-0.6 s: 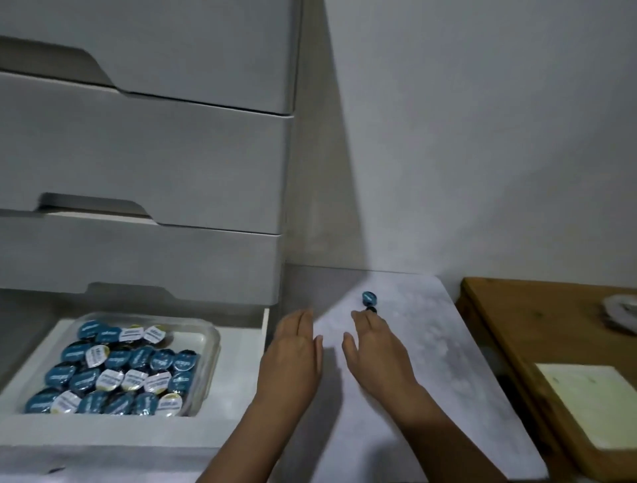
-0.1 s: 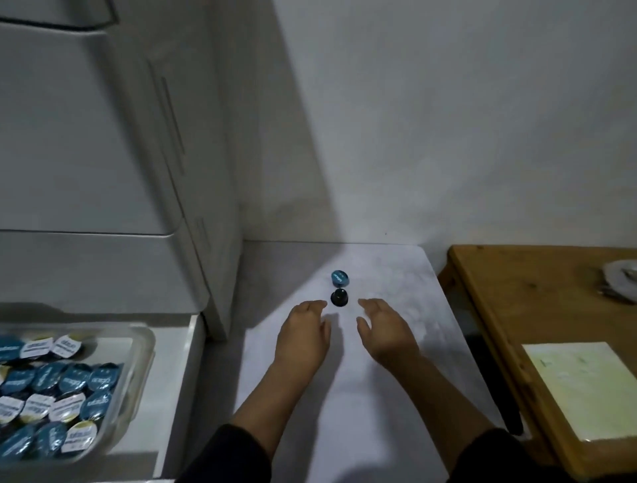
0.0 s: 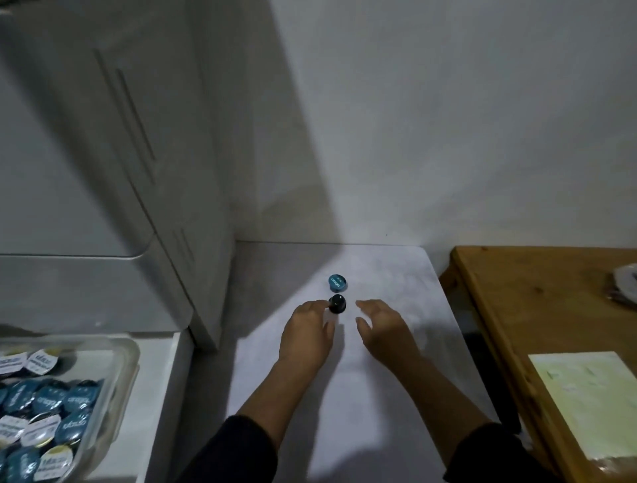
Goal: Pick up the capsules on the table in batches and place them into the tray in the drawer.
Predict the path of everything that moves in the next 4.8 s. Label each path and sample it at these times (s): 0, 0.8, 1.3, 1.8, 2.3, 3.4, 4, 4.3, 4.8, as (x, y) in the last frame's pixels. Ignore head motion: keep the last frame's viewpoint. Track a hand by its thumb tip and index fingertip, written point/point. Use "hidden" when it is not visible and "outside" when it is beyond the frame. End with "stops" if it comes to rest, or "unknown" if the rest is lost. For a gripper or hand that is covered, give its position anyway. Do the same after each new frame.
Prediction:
black capsule with blue lid: (337, 304) (327, 294) (320, 301) (318, 288) (305, 302) outside (51, 362) (54, 363) (59, 362)
black capsule with blue lid: (337, 283) (338, 284) (341, 293) (344, 291) (334, 306) (8, 392) (76, 363) (86, 362) (89, 361)
left hand: (328, 316)/(328, 303) (329, 290)/(332, 284) (330, 299)/(328, 288) (308, 291)/(314, 281) (294, 310)/(295, 293) outside (30, 358)/(41, 350) (38, 352)/(42, 352) (39, 354)/(42, 354)
right hand: (359, 322)/(357, 317) (342, 280)/(338, 274) (346, 291)/(344, 284) (355, 295)/(349, 286) (346, 313)/(345, 301) (22, 401)/(11, 388) (93, 369)/(76, 358) (101, 368)/(91, 357) (107, 349)/(100, 358)

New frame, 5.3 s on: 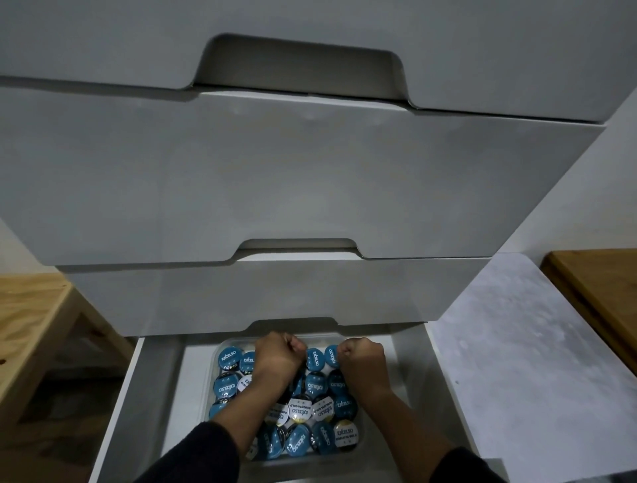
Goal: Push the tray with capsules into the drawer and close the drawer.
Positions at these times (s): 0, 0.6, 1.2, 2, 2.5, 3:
light gray plastic drawer: (286, 423) (286, 423) (286, 423) (299, 371) (297, 320) (298, 301)
left hand: (300, 350)/(308, 353) (293, 379)/(292, 371) outside outside (241, 392)/(152, 391) (240, 349)/(165, 345)
right hand: (342, 350)/(339, 361) (325, 381)/(337, 358) outside/(384, 464) (345, 475)/(426, 459) (335, 382)/(402, 372) (331, 342)/(390, 333)

